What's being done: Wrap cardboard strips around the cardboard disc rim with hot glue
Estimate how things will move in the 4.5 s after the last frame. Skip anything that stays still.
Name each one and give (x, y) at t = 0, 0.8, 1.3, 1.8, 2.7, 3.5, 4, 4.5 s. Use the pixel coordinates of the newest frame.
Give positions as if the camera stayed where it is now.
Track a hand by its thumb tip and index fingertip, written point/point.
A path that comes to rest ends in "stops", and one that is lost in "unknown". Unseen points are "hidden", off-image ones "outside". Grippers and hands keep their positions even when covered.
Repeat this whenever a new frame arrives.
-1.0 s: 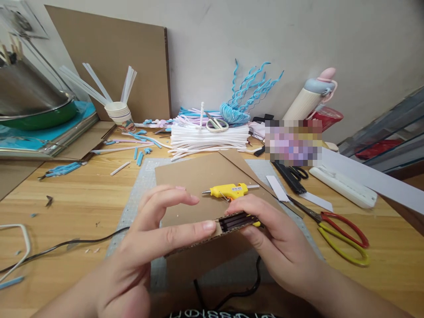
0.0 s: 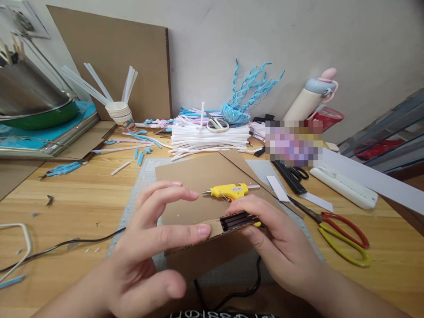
cardboard disc with rim strip: (211, 238) (215, 237) (216, 247) (209, 249) (209, 244) (205, 243) (207, 248) hidden
small stack of short white strips: (277, 187) (277, 187) (277, 187) (277, 187) (277, 187) (275, 186) (275, 175) (213, 202)
right hand: (241, 223)/(228, 217) (249, 271)/(223, 266) unknown

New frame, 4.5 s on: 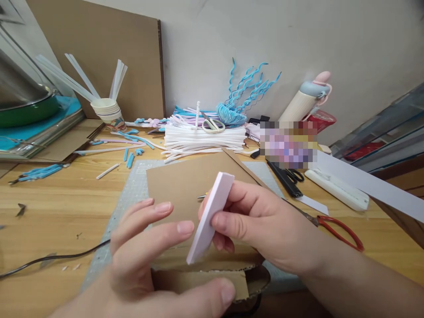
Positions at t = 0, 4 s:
small stack of short white strips: (210, 218) (323, 206)
right hand: (207, 226)/(204, 224) (296, 203)/(286, 214)

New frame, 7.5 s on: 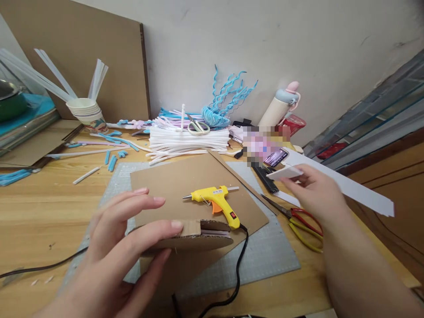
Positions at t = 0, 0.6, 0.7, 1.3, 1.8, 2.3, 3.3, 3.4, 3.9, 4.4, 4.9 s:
cardboard disc with rim strip: (180, 237) (181, 241) (181, 244) (181, 245) (179, 240) (177, 241) (157, 232) (156, 234) (154, 236) stops
yellow hot glue gun: (215, 196) (215, 196) (215, 196) (226, 177) hidden hidden (251, 227) (240, 227) (204, 236) (215, 232) (215, 233)
small stack of short white strips: (285, 174) (246, 183) stops
left hand: (149, 240)/(175, 228) (146, 244)/(176, 236) (143, 242)/(175, 236) (138, 243)/(168, 238) (139, 244)/(165, 233) (144, 249)/(167, 234) (137, 228)/(138, 219) (140, 229)/(139, 217) (140, 228)/(142, 216) (139, 228)/(140, 219) (139, 230)/(138, 218)
right hand: (282, 173)/(282, 176) (252, 180)/(246, 184) (232, 204)/(245, 214) (231, 197)/(227, 190) (295, 221)/(262, 234) (277, 218)/(207, 234) (258, 236)/(243, 252) (253, 241)/(239, 253) (243, 222)/(229, 257) (245, 228)/(223, 261) (242, 228)/(220, 259)

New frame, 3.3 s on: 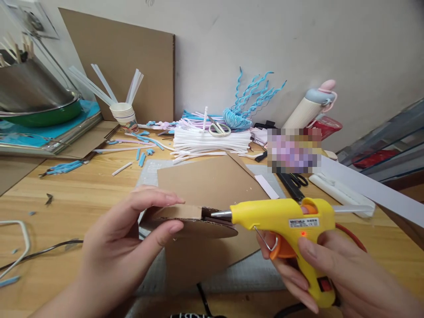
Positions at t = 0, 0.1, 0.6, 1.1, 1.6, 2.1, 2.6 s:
yellow hot glue gun: (291, 223) (283, 221) (253, 222) (256, 223) stops
right hand: (289, 238)/(270, 252) (284, 241)/(267, 252) (274, 222)/(259, 252) (274, 228)/(251, 256) (270, 228)/(248, 254) (270, 229)/(255, 261) (269, 233)/(254, 262)

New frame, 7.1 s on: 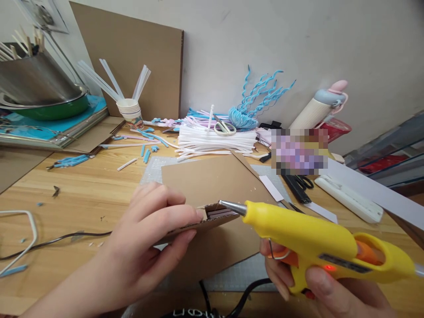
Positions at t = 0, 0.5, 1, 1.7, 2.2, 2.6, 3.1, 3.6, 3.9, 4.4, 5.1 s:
cardboard disc with rim strip: (193, 221) (193, 220) (192, 217) (192, 218) (192, 217) (192, 217) (194, 218) (194, 219) (195, 218) (194, 218) (204, 225)
yellow hot glue gun: hidden (288, 181) (311, 216) (317, 233) (377, 176) (250, 193) (235, 189) stops

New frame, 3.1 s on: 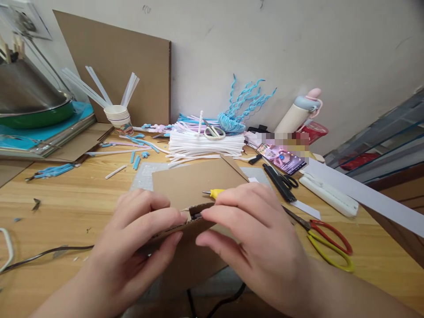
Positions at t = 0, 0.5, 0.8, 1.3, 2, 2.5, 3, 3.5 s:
cardboard disc with rim strip: (182, 224) (182, 226) (183, 224) (182, 225) (191, 230) (213, 242) (216, 236) (216, 238)
left hand: (163, 226)/(186, 222) (164, 226)/(186, 223) (165, 226)/(186, 222) (165, 228)/(186, 223) (168, 233)/(187, 226) (189, 249)/(206, 240) (192, 244)/(211, 232) (198, 256)/(206, 238)
right hand: (203, 231)/(207, 222) (247, 181)/(248, 195) (220, 224)/(225, 215) (227, 192)/(227, 204) (217, 222)/(212, 211) (235, 245)/(233, 226) (229, 237)/(227, 220) (227, 240)/(227, 222)

